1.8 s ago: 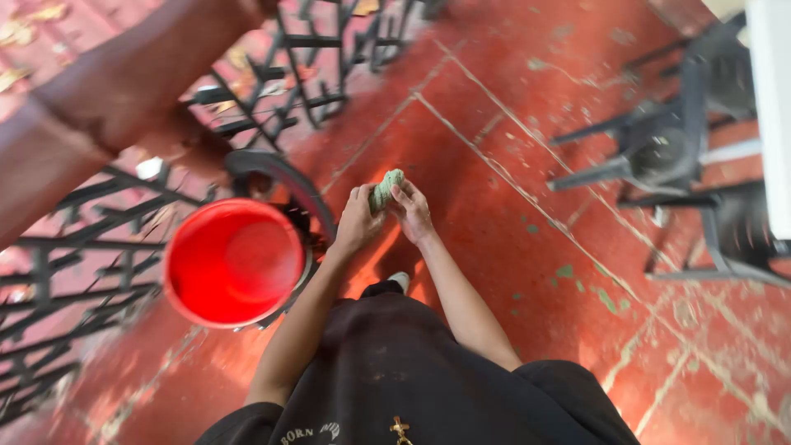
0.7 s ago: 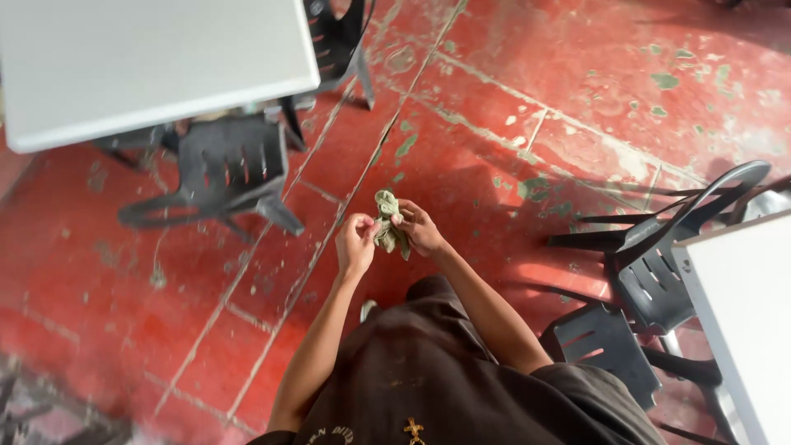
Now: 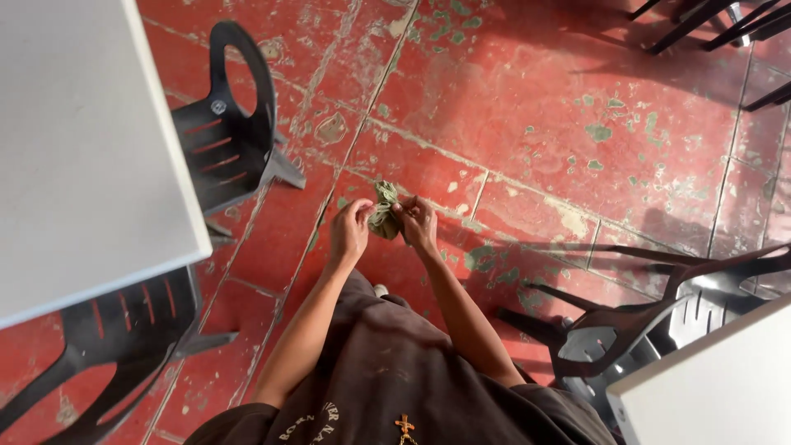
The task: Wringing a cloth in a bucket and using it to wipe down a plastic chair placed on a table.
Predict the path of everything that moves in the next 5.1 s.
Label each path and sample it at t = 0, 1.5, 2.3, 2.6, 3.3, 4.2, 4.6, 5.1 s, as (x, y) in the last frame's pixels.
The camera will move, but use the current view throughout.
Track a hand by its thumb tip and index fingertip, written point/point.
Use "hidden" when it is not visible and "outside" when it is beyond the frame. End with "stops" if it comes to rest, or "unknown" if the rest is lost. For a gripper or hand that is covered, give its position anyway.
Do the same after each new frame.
light green cloth: (384, 209) outside outside outside outside outside outside outside
left hand: (367, 209)/(367, 203) outside outside outside outside outside outside outside
right hand: (396, 203)/(401, 208) outside outside outside outside outside outside outside

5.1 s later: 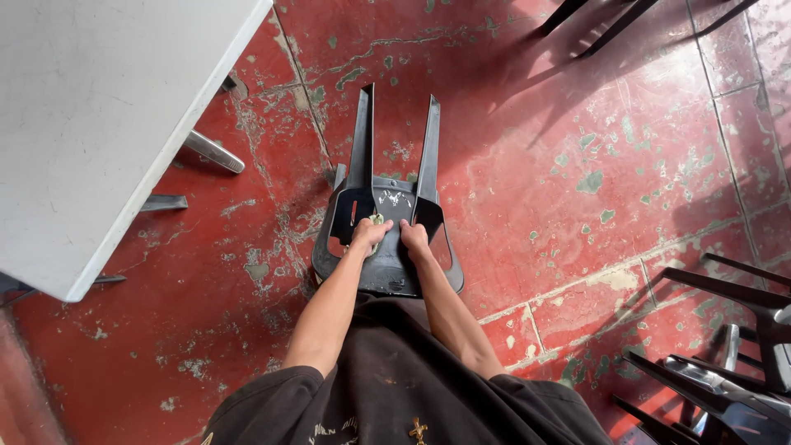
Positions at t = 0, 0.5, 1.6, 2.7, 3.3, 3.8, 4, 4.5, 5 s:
light green cloth: (374, 225) (398, 180) outside outside outside outside outside outside outside
black plastic chair with white paint marks: (391, 213) (416, 142) outside outside outside stops
left hand: (393, 225)/(377, 230) (419, 181)/(408, 194) outside outside outside outside outside outside outside
right hand: (402, 218)/(405, 231) (435, 175)/(433, 184) (15, 71)/(65, 96) outside outside outside outside outside outside

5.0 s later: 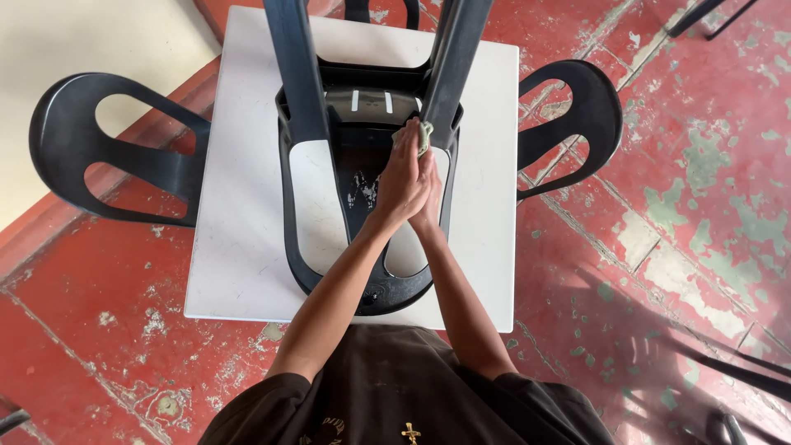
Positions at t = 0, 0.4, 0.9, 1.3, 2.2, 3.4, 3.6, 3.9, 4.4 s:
light green cloth: (419, 136) (402, 203) (399, 151) (385, 177) (333, 193) (334, 146) (348, 175) (337, 185) (345, 174)
left hand: (431, 153)/(415, 122) (396, 213)/(412, 180) (385, 169)/(394, 150) (371, 202)/(379, 180) (311, 191)/(309, 179) (324, 143)/(305, 122) (327, 181)/(320, 166) (328, 200)/(317, 186) (326, 181)/(322, 167)
right hand: (402, 170)/(418, 140) (399, 222)/(410, 198) (377, 189)/(385, 162) (370, 219)/(376, 189) (353, 202)/(349, 181) (329, 163)/(339, 137) (328, 199)/(332, 165) (358, 195)/(348, 181) (337, 206)/(330, 178)

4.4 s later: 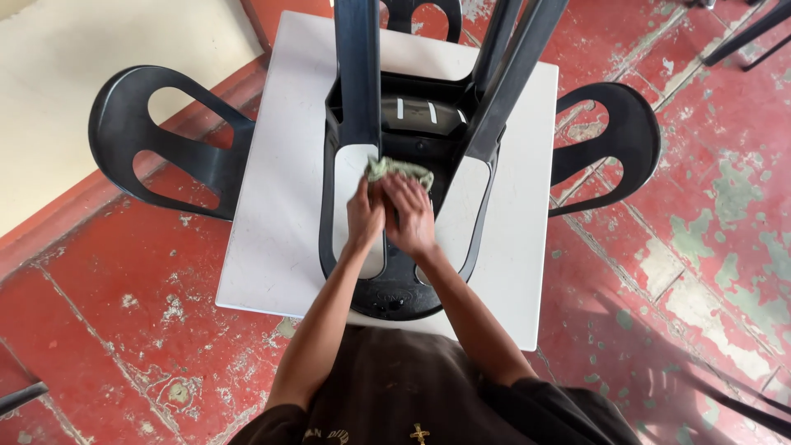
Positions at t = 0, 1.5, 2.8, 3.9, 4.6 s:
light green cloth: (398, 174) (419, 200) (396, 308) (392, 286) (389, 286)
left hand: (378, 180)/(373, 166) (399, 203)/(410, 180) (371, 316)/(388, 307) (369, 301)/(387, 285) (373, 294)/(389, 284)
right hand: (389, 205)/(386, 177) (400, 219)/(409, 197) (381, 325)/(388, 308) (394, 305)/(392, 289) (405, 307)/(396, 287)

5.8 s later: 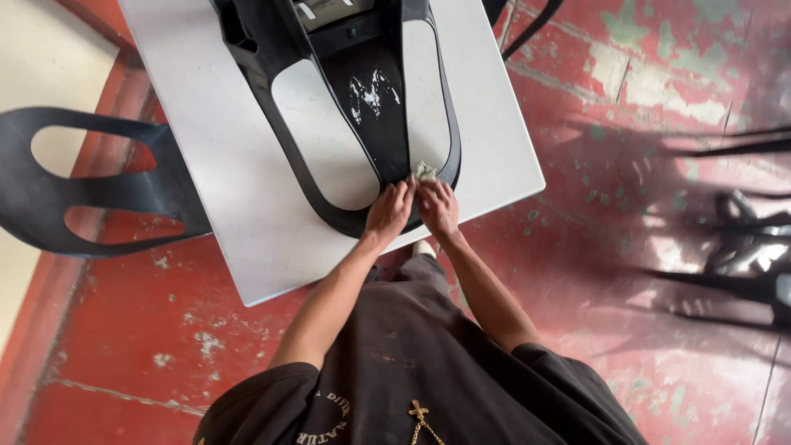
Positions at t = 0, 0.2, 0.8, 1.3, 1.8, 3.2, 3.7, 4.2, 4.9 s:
light green cloth: (420, 177) (442, 197) (428, 184) (432, 208) (426, 190) (401, 231) (400, 193) (358, 226) (366, 238)
left hand: (403, 199)/(409, 175) (428, 218)/(432, 197) (418, 206)/(424, 184) (412, 233)/(415, 213) (407, 203)/(414, 186) (386, 251)/(388, 236) (390, 214)/(386, 206) (353, 237)/(348, 229) (355, 254)/(355, 234)
right hand: (422, 197)/(415, 184) (444, 217)/(437, 205) (443, 198)/(435, 186) (440, 223)/(431, 208) (432, 200)/(425, 187) (406, 243)/(398, 234) (408, 205)/(398, 193) (368, 238)/(364, 226) (377, 245)/(370, 238)

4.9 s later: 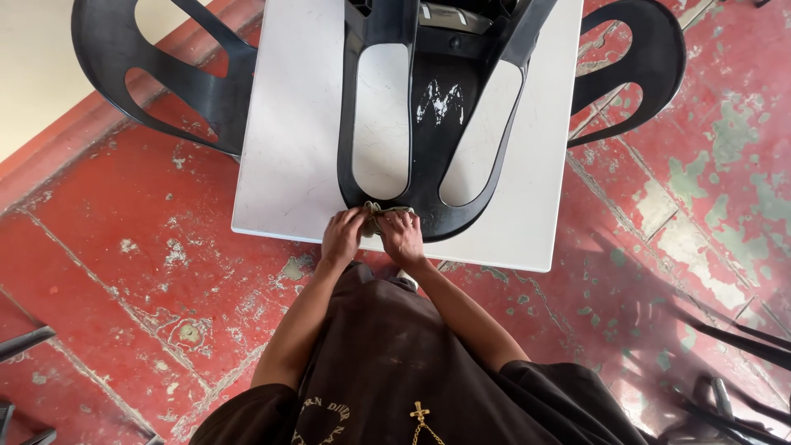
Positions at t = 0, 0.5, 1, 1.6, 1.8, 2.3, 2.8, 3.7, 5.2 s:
light green cloth: (374, 216) (433, 228) (383, 218) (356, 201) (335, 175) (362, 218) (336, 187) (346, 177) (343, 46)
left hand: (357, 227)/(366, 208) (424, 237)/(430, 228) (376, 223)/(372, 210) (351, 212)/(350, 199) (332, 186)/(330, 171) (350, 233)/(356, 211) (328, 197)/(330, 180) (328, 171)/(345, 172) (336, 47)/(350, 40)
right hand: (381, 228)/(378, 217) (440, 243)/(438, 230) (395, 227)/(390, 216) (362, 213)/(366, 194) (343, 193)/(343, 168) (367, 237)/(369, 216) (339, 201)/(338, 181) (336, 191)/(352, 178) (336, 52)/(349, 48)

